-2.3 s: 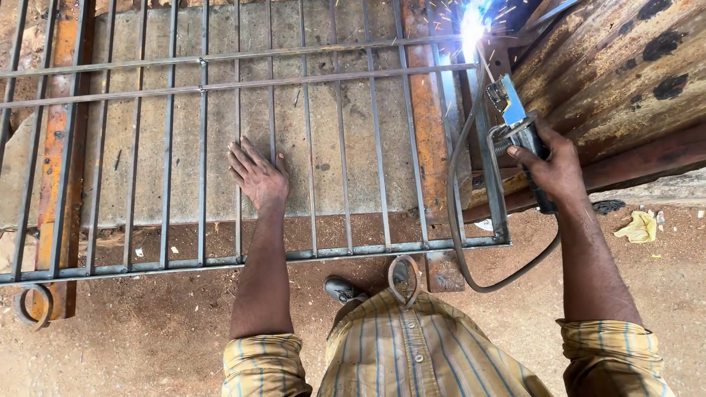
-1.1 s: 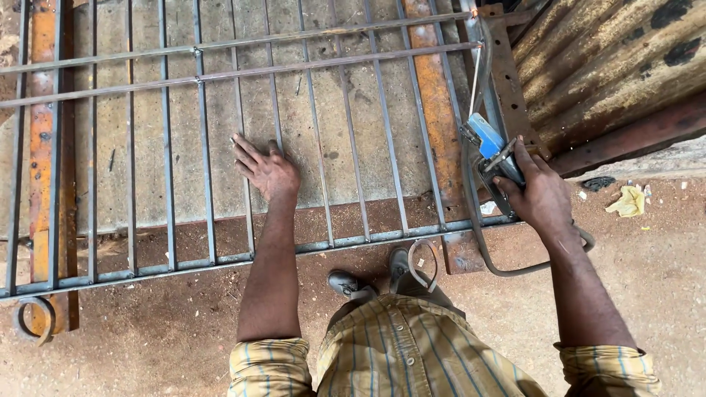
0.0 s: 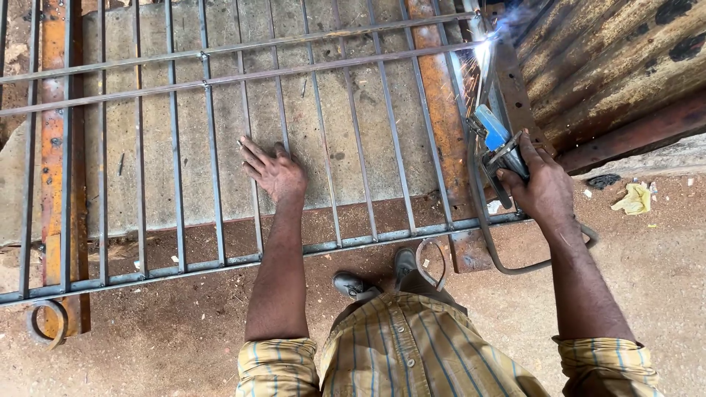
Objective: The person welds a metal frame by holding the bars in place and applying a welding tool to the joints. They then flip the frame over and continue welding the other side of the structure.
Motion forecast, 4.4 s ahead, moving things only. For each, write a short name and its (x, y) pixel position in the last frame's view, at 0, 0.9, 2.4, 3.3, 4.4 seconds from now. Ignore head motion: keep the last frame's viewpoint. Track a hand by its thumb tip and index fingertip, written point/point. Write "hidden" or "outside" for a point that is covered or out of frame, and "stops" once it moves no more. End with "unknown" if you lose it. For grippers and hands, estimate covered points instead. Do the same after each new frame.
blue and black welding electrode holder: (503, 150) (520, 147) (554, 140) (607, 157) (382, 86)
left hand: (282, 155)/(277, 146) (280, 157)/(273, 148) (280, 150)/(266, 144) (291, 154)/(244, 146) (272, 173)/(249, 151)
right hand: (497, 177)/(526, 132) (513, 171)/(542, 130) (546, 163)/(562, 129) (613, 183)/(602, 172) (389, 108)/(386, 55)

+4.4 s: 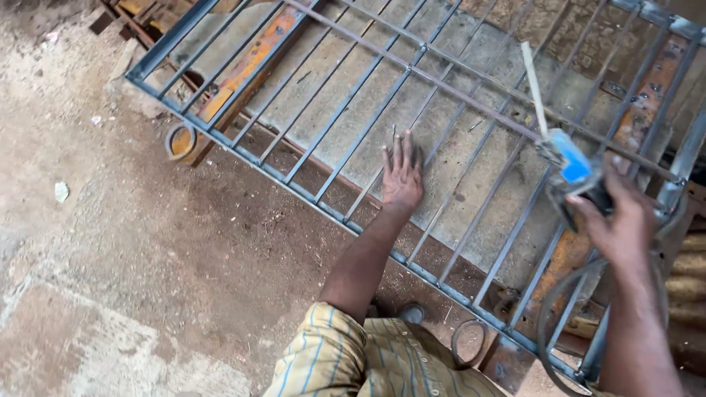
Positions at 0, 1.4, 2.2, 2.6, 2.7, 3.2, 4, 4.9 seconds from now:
blue and black welding electrode holder: (580, 182) (522, 171) (522, 172) (523, 171) (524, 172) (523, 173) (517, 197) (518, 194)
right hand: (569, 202)/(609, 161) (509, 188)/(538, 154) (509, 189)/(538, 154) (509, 189)/(540, 152) (510, 188)/(540, 152) (512, 192)/(538, 156) (507, 216)/(533, 178) (507, 213)/(533, 174)

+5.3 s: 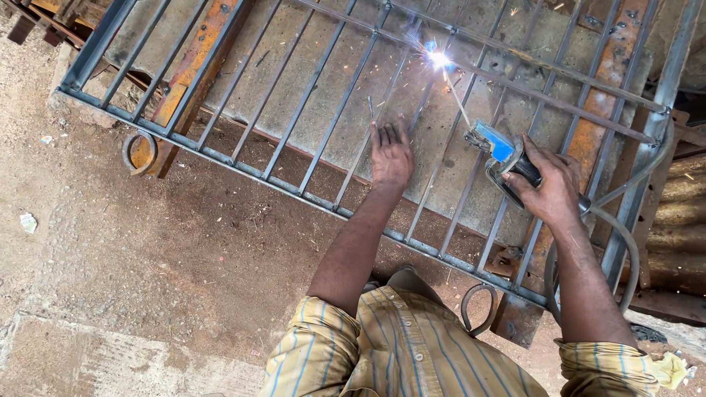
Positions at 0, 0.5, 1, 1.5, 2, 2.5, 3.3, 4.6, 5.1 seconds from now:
blue and black welding electrode holder: (511, 159) (510, 158) (532, 158) (611, 173) (594, 164) (595, 160) (595, 159) (599, 154) (603, 187)
right hand: (502, 180)/(525, 136) (503, 181)/(525, 137) (524, 181)/(548, 137) (600, 194)/(633, 156) (586, 185)/(614, 146) (586, 182)/(617, 144) (588, 182)/(616, 144) (590, 177)/(619, 137) (596, 211)/(621, 172)

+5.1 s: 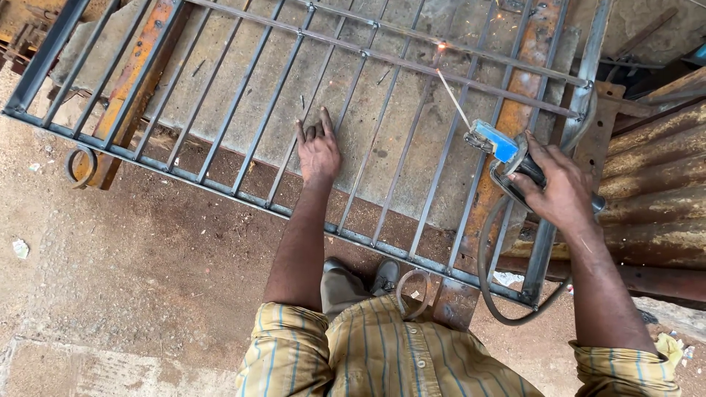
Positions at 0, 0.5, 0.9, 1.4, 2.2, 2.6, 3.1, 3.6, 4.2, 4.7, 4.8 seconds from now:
blue and black welding electrode holder: (515, 157) (503, 157) (504, 158) (504, 153) (507, 152) (506, 151) (568, 154) (574, 149) stops
right hand: (511, 181)/(530, 141) (501, 178)/(518, 137) (502, 179)/(518, 137) (502, 177)/(519, 134) (503, 176)/(523, 134) (504, 176)/(522, 133) (558, 176)/(590, 136) (563, 171)/(594, 133) stops

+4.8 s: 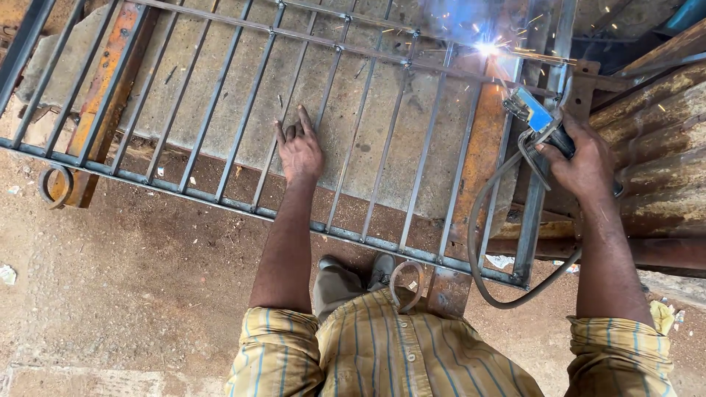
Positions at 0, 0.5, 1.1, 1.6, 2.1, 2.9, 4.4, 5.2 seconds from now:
blue and black welding electrode holder: (545, 127) (549, 124) (546, 124) (554, 145) (542, 166) (543, 163) (551, 161) (542, 202)
left hand: (309, 141)/(299, 104) (309, 140)/(299, 105) (308, 143)/(298, 106) (308, 143)/(297, 103) (312, 143)/(298, 103) (310, 142)/(296, 104) (309, 146)/(301, 107) (246, 161)/(235, 138)
right hand: (538, 150)/(563, 111) (540, 149)/(566, 109) (539, 149)/(564, 109) (543, 167)/(571, 127) (539, 189)/(560, 149) (538, 186)/(560, 147) (540, 183)/(562, 148) (573, 160)/(560, 146)

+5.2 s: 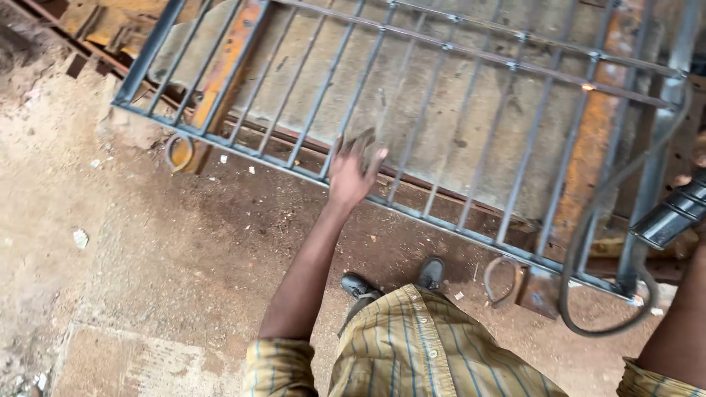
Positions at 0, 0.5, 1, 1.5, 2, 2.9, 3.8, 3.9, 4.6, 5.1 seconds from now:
blue and black welding electrode holder: (678, 210) (562, 130) (485, 54) (452, 5) outside (347, 12) stops
left hand: (385, 150)/(373, 128) (241, 292)/(238, 285) (213, 286)/(212, 280) (150, 123)/(141, 111) (252, 72)/(226, 48) (245, 76)/(246, 67) (241, 75)/(244, 64) stops
right hand: outside (582, 80)/(556, 78) outside/(469, 4) outside (356, 22)/(400, 5) (328, 39)/(365, 8) (330, 35)/(367, 7) (330, 35)/(367, 7) (332, 33)/(368, 8) (326, 37)/(364, 5)

